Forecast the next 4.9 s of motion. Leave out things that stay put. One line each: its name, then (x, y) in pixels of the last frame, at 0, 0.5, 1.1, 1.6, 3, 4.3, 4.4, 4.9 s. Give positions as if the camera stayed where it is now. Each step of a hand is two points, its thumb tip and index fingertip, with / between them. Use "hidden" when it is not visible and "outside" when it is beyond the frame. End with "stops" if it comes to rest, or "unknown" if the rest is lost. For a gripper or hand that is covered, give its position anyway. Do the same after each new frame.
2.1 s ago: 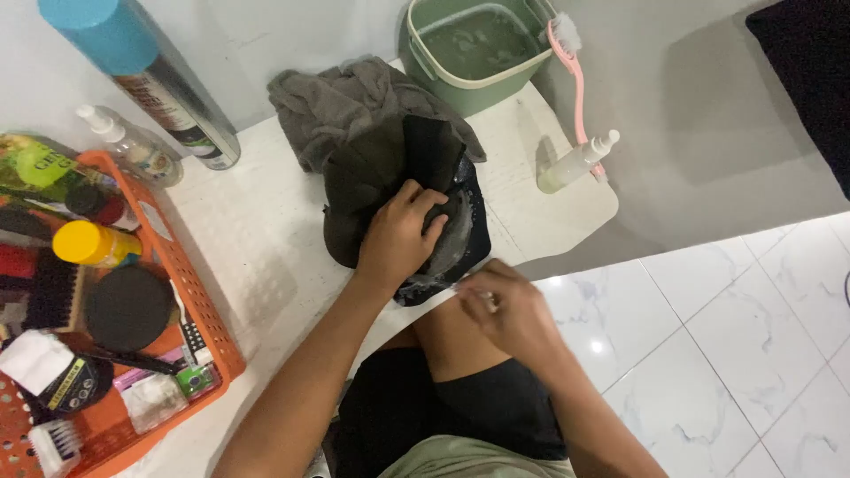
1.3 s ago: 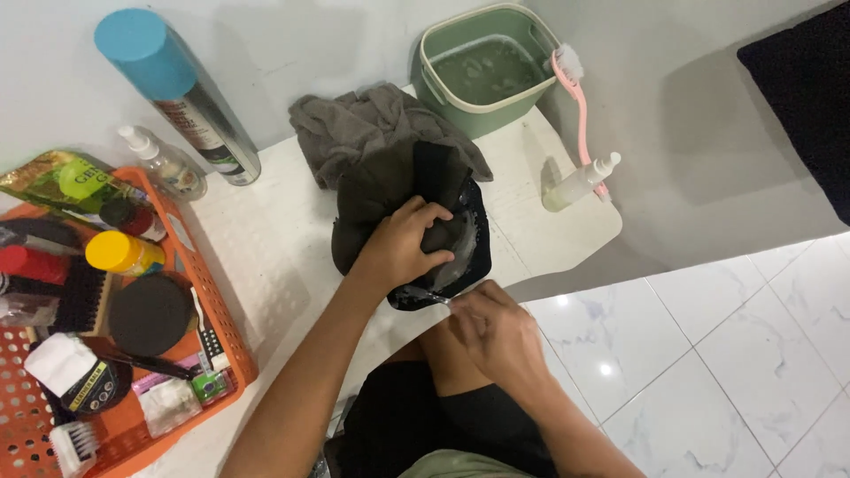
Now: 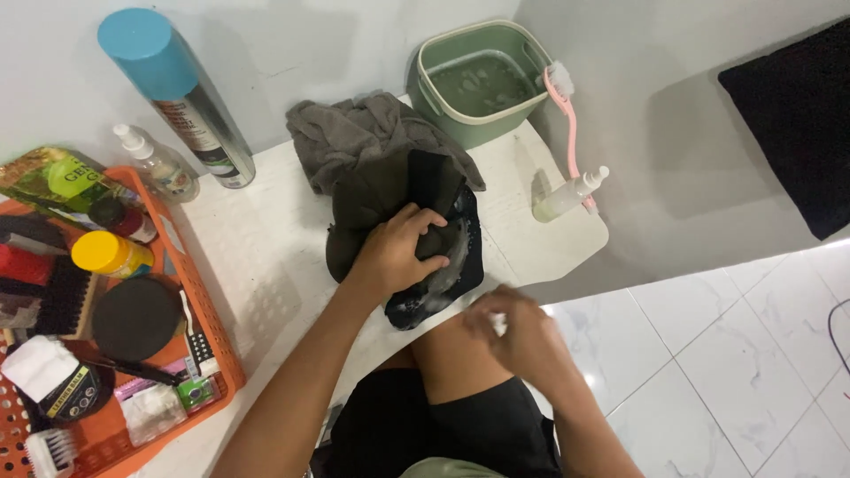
dark olive and black cap: (404, 235) (403, 241) (405, 238) (408, 237) (411, 235) (404, 237) (401, 242) (386, 242)
gray cloth: (372, 134) (372, 134) (372, 134) (372, 134) (372, 134) (375, 134) (383, 132) (439, 168)
clear toothbrush: (471, 313) (484, 314) (519, 265) (525, 240) (517, 196) (487, 127) stops
left hand: (439, 263)/(440, 229) (443, 269)/(443, 227) (441, 267)/(444, 227) (443, 268)/(448, 231) (444, 265)/(450, 207) (440, 267)/(439, 211) (438, 266)/(433, 210) (434, 261)/(412, 210)
right hand: (474, 326)/(467, 322) (486, 323)/(474, 319) (520, 281)/(510, 276) (524, 258)/(513, 254) (499, 214)/(492, 207) (483, 148)/(480, 148) (496, 120)/(492, 120) (603, 132)/(608, 127)

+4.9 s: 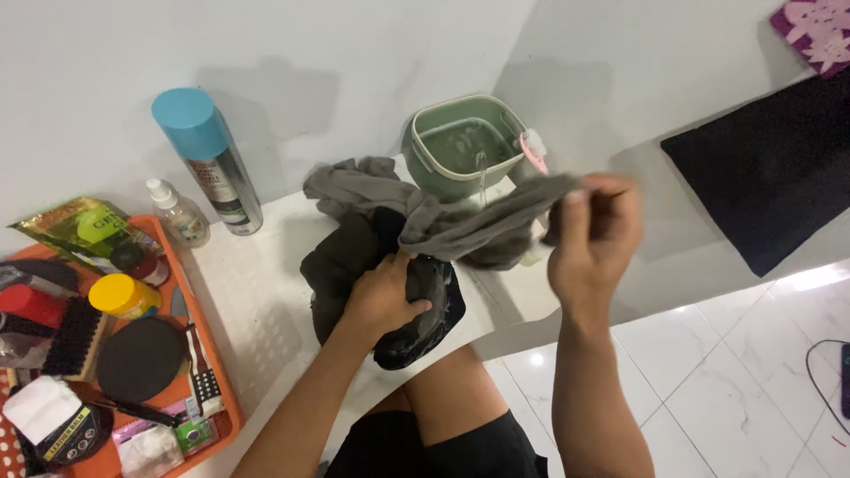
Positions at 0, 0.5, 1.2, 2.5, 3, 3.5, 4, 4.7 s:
dark olive and black cap: (382, 285) (372, 287) (362, 290) (320, 310) (318, 312) (326, 319) (300, 317) (297, 315)
gray cloth: (438, 219) (428, 246) (422, 241) (416, 237) (418, 262) (459, 264) (404, 247) (390, 277)
left hand: (428, 303)/(407, 256) (420, 306)/(404, 254) (419, 300)/(409, 267) (389, 284)/(394, 261) (387, 282)/(381, 252) (379, 256)/(374, 255) (346, 235)/(345, 242) (346, 235)/(336, 237)
right hand: (575, 191)/(578, 187) (434, 326)/(439, 278) (449, 294)/(440, 279) (415, 319)/(400, 282) (439, 387)/(404, 372) (584, 266)/(593, 255) (377, 335)/(376, 289) (425, 410)/(380, 395)

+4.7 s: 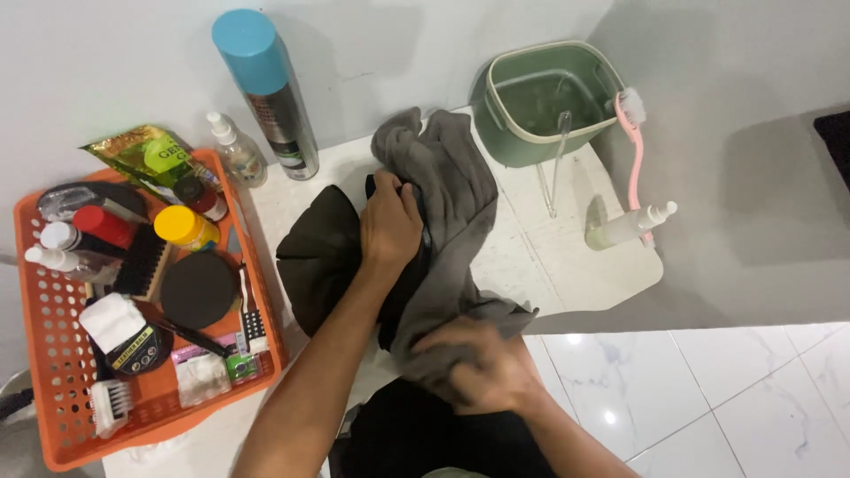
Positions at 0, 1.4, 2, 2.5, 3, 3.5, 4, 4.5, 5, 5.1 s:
dark olive and black cap: (351, 262) (350, 255) (352, 264) (354, 271) (369, 262) (359, 264) (353, 266) (359, 264) (353, 269) (352, 268)
gray cloth: (449, 236) (454, 223) (460, 192) (453, 218) (490, 223) (461, 201) (461, 208) (465, 215) (460, 202) (458, 204)
left hand: (407, 188)/(397, 189) (412, 188)/(405, 191) (407, 184)/(415, 203) (409, 190)/(414, 210) (409, 183)/(416, 198) (412, 185)/(414, 199) (414, 189)/(415, 203) stops
right hand: (468, 375)/(424, 352) (433, 366)/(425, 316) (425, 268)/(425, 221) (437, 334)/(413, 310) (576, 268)/(586, 229) (445, 258)/(448, 233) (432, 299)/(421, 272) (468, 298)/(449, 272) (427, 268)/(427, 228) (428, 279)/(429, 242)

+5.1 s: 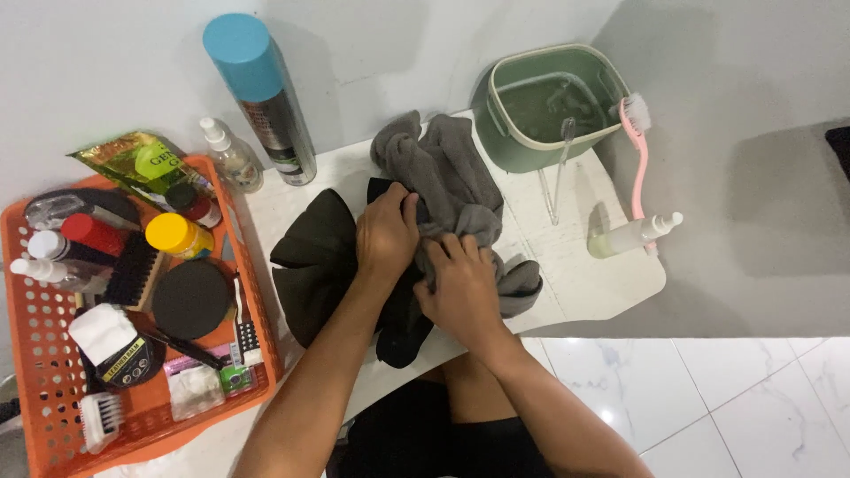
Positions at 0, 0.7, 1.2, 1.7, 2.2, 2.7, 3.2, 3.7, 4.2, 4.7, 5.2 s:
gray cloth: (456, 206) (462, 217) (456, 218) (452, 192) (461, 199) (463, 219) (454, 237) (462, 225) (460, 212) (464, 237) (467, 226)
left hand: (409, 194)/(408, 208) (411, 192)/(411, 203) (410, 189)/(409, 206) (401, 186)/(412, 221) (405, 208)/(415, 218) (423, 211)/(419, 215) (425, 208)/(413, 206) (424, 198)/(412, 208) (414, 191)/(411, 205) stops
right hand: (424, 281)/(426, 243) (453, 339)/(438, 322) (420, 325)/(420, 307) (476, 238)/(472, 204) (440, 268)/(425, 243) (456, 362)/(439, 354) (400, 371)/(382, 361) (467, 336)/(461, 330) (430, 278)/(424, 241) (433, 361)/(418, 349) (437, 310)/(420, 294)

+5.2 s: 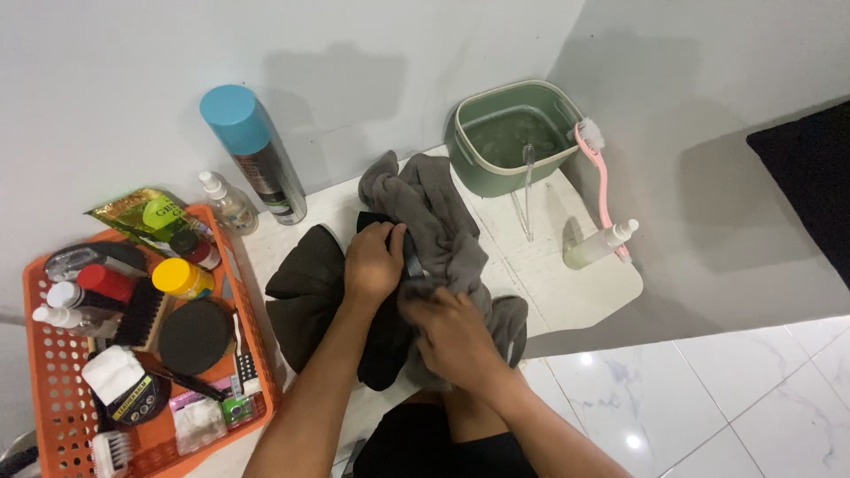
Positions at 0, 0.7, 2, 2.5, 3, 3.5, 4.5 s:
dark olive and black cap: (340, 300) (356, 303) (364, 310) (373, 318) (375, 322) (373, 329) (362, 328)
gray cloth: (445, 252) (448, 251) (408, 209) stops
left hand: (399, 225)/(395, 232) (400, 220)/(396, 232) (394, 291)/(398, 254) (394, 300)/(376, 268) (393, 299)/(377, 264) (397, 305)/(384, 270) (369, 312)/(365, 285)
right hand: (424, 333)/(406, 319) (479, 299)/(467, 273) (419, 296)/(437, 259) (451, 324)/(448, 301) (489, 324)/(500, 321) (500, 386)/(538, 390) (461, 363)/(440, 353)

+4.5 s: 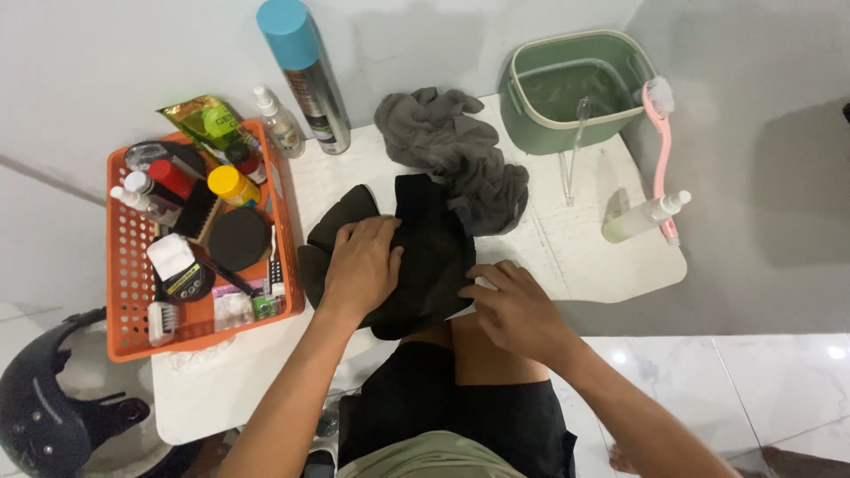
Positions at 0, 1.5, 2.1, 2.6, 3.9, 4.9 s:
left hand: (400, 246)/(401, 222) (334, 295)/(364, 276) (442, 248)/(457, 212) (441, 232)/(421, 189) (427, 239)/(434, 212) (427, 220)/(440, 216)
right hand: (481, 311)/(462, 297) (484, 287)/(482, 295) (475, 273)/(473, 246) (472, 249)/(472, 238) (289, 341)/(263, 336) (638, 233)/(707, 212)

